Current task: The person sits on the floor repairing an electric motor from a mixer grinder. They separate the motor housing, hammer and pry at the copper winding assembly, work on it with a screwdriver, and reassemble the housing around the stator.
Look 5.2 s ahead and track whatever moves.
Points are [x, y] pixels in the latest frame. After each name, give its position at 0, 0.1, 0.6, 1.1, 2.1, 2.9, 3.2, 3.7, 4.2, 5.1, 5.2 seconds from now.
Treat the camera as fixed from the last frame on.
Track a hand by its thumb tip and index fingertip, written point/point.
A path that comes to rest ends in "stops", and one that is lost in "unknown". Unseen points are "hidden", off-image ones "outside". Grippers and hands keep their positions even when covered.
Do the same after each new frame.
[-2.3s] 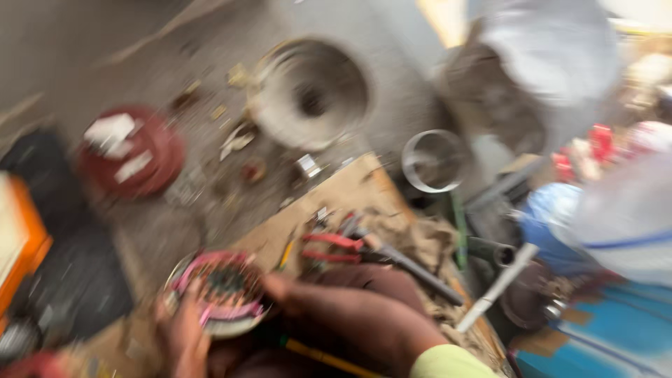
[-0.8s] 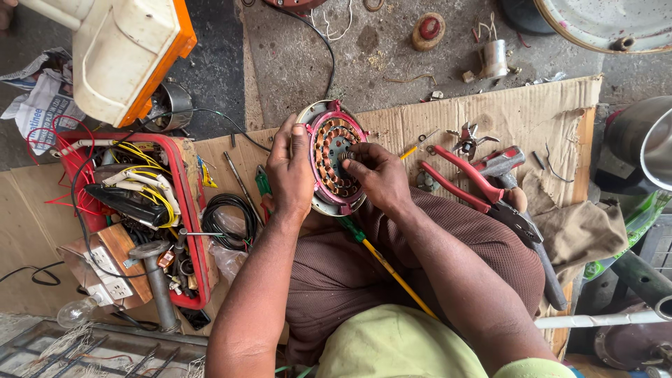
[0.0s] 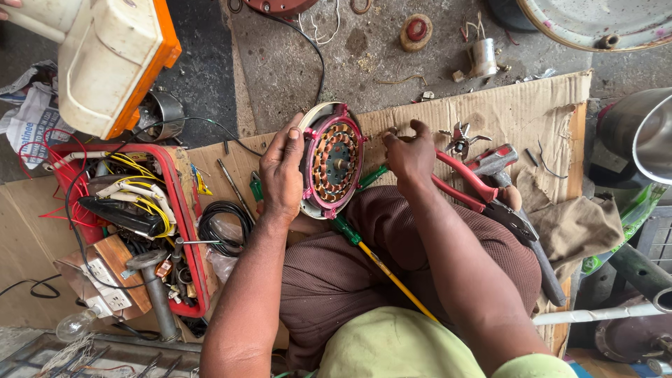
cream motor housing with copper stator and pink ring: [332, 161] [331, 159] [336, 156] [346, 155] [332, 155] [346, 135] [339, 122] [331, 121] [347, 111] [295, 188] [293, 183]
left hand: [290, 133]/[300, 116] [287, 131]/[303, 114] [296, 130]/[313, 113] [341, 132]/[325, 109] [283, 109]/[290, 103] [274, 121]/[283, 119] [269, 129]/[282, 133] [278, 144]/[299, 134] [361, 144]/[334, 103] [300, 186]/[269, 174] [298, 181]/[273, 167]
right hand: [388, 135]/[413, 124] [378, 133]/[400, 115] [332, 164]/[366, 112] [344, 167]/[367, 107] [391, 135]/[392, 136] [371, 173]/[368, 156] [351, 173]/[345, 181] [381, 171]/[374, 169] [385, 175]/[384, 164] [362, 188]/[361, 186] [360, 185]/[360, 185]

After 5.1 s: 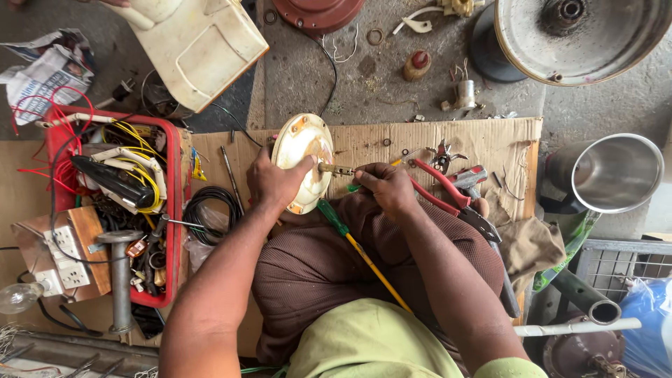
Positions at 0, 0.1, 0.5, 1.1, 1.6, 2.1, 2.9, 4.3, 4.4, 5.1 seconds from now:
cream motor housing with copper stator and pink ring: [303, 164] [303, 159] [308, 156] [302, 154] [299, 152] stops
hammer with gray metal handle: [491, 240] [491, 240] [491, 240] [491, 240] [505, 235] [551, 232] [400, 208] [397, 201] [389, 209] [394, 201]
left hand: [312, 159]/[285, 148] [312, 153]/[290, 141] [325, 148]/[302, 124] [319, 145]/[285, 139] [312, 142]/[281, 132] [310, 139]/[280, 129] [306, 135]/[281, 131] stops
right hand: [359, 173]/[356, 174] [358, 170]/[357, 172] [363, 168]/[362, 164] [485, 252]/[491, 244] [497, 244]/[502, 234] [546, 258]/[545, 250] [383, 178]/[394, 140] [380, 169]/[384, 154] [370, 181]/[374, 160] [379, 164]/[376, 146]

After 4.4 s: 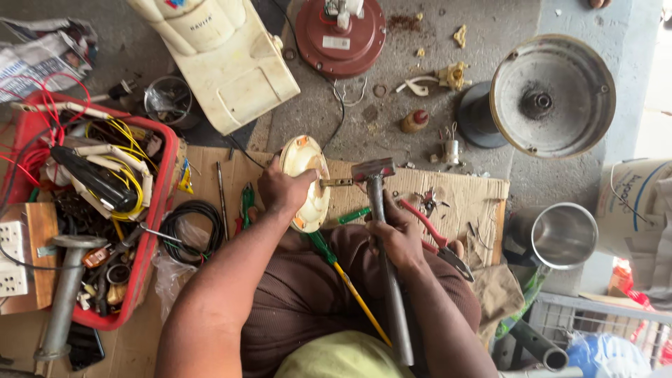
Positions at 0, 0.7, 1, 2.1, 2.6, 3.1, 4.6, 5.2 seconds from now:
cream motor housing with copper stator and pink ring: [304, 184] [305, 184] [306, 184] [340, 161] [336, 160] [331, 148] [392, 152] [368, 56]
hammer with gray metal handle: [386, 252] [396, 245] [398, 247] [402, 250] [400, 269] stops
left hand: [317, 172]/[294, 157] [317, 170]/[290, 161] [316, 173]/[282, 154] [319, 119]/[294, 123] [309, 119]/[287, 127] [256, 187]/[266, 190] [297, 113]/[329, 102] outside
right hand: [371, 224]/[374, 204] [384, 210]/[381, 193] [389, 213]/[389, 193] [389, 220]/[392, 198] [335, 192]/[354, 147] [353, 149]/[358, 159] [453, 157]/[427, 129] [468, 78]/outside

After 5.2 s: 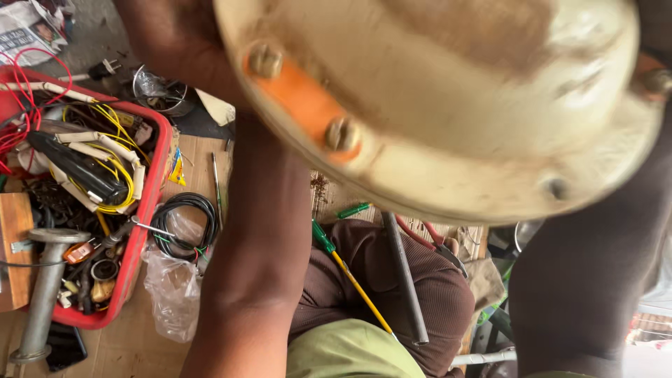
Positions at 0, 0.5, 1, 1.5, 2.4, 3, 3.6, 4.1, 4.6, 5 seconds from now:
cream motor housing with copper stator and pink ring: [446, 89] [447, 112] [415, 161] [393, 167] [325, 195] [276, 195] [247, 207] stops
long yellow screwdriver with green handle: [354, 281] [354, 281] [354, 281] [354, 281] [354, 281] [354, 286] [376, 258] [427, 217] [425, 216] [407, 219]
left hand: outside/[248, 4] outside/[270, 14] [218, 70]/[256, 71] [214, 75]/[257, 92] [289, 173]/[294, 196] [250, 190]/[253, 205] [218, 205]/[223, 208] [224, 210]/[229, 213] stops
right hand: [521, 111]/[580, 15] [533, 104]/[564, 43] [525, 121]/[532, 82] [487, 174]/[449, 90] [400, 165]/[357, 162] [345, 257]/[350, 252] [382, 267]/[372, 238] [417, 213]/[425, 208] [410, 208]/[413, 201] [390, 211]/[393, 205]

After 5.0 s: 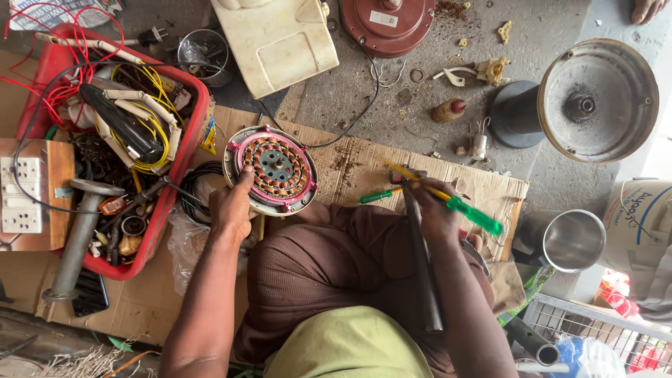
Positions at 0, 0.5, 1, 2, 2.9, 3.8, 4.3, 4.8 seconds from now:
cream motor housing with copper stator and pink ring: [271, 170] [273, 173] [276, 166] [329, 138] [321, 151] stops
long yellow screwdriver with green handle: [436, 192] [444, 194] [448, 197] [444, 158] [451, 199] [425, 195] stops
left hand: [248, 169]/[252, 174] [251, 172]/[254, 175] [259, 156]/[261, 166] [327, 130]/[301, 140] [307, 172]/[296, 171] [308, 184]/[305, 174] stops
right hand: [416, 187]/[419, 181] [423, 187]/[427, 182] [423, 180]/[425, 171] [436, 162]/[438, 151] [456, 209]/[458, 193] [451, 200]/[440, 191] stops

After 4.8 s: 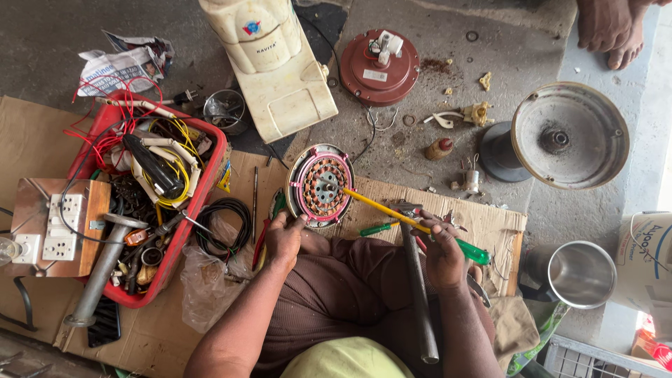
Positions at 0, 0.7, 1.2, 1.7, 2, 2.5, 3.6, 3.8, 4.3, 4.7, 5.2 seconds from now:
cream motor housing with copper stator and pink ring: [320, 185] [321, 187] [331, 189] [343, 187] [338, 190] [333, 187] [323, 183] [328, 180] [337, 176] [340, 168] [340, 189]
long yellow screwdriver with green handle: [410, 220] [423, 226] [457, 234] [462, 237] [452, 231] [457, 237] [434, 200] stops
left hand: [304, 216]/[301, 206] [304, 216]/[301, 207] [322, 185]/[314, 178] [341, 183]/[333, 184] [339, 185]/[329, 183] [332, 181]/[314, 173] [310, 189]/[297, 178] [319, 188]/[306, 175] [328, 182]/[315, 166] [334, 174]/[317, 156] [336, 201]/[326, 186]
right hand: [441, 231]/[428, 223] [453, 233]/[441, 228] [491, 249]/[485, 244] [486, 249]/[480, 243] [471, 250]/[470, 235] [483, 275]/[492, 265] [530, 153]/[537, 145] [529, 116]/[528, 121] [552, 90]/[542, 98] [545, 107]/[537, 109] [376, 226]/[374, 223]

